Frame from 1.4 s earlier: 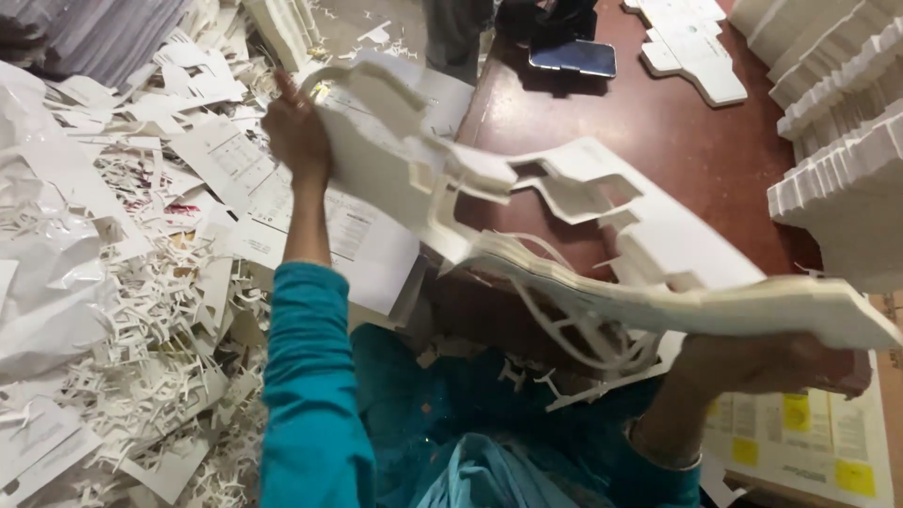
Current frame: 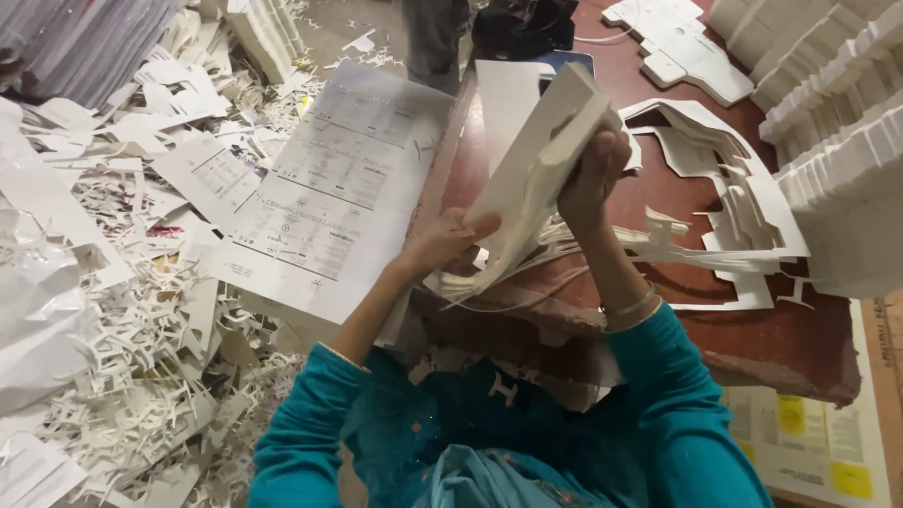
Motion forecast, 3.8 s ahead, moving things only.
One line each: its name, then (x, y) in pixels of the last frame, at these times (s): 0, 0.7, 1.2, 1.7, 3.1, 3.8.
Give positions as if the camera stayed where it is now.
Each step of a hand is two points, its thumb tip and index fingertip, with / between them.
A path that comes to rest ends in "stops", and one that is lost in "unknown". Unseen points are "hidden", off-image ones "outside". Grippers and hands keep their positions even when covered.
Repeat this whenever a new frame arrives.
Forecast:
stack of die-cut white carton blanks: (539, 181) (772, 275) (770, 362) (694, 258) (632, 137) (524, 191)
white cardboard offcut frame bundle: (656, 205) (537, 146) hidden hidden hidden hidden
left hand: (499, 217)/(489, 244) (424, 180)/(429, 196) unknown
right hand: (609, 138)/(564, 138) (780, 210)/(754, 224) (791, 208)/(781, 222) (730, 180)/(732, 191) (615, 197)/(590, 177) (540, 229)/(602, 143)

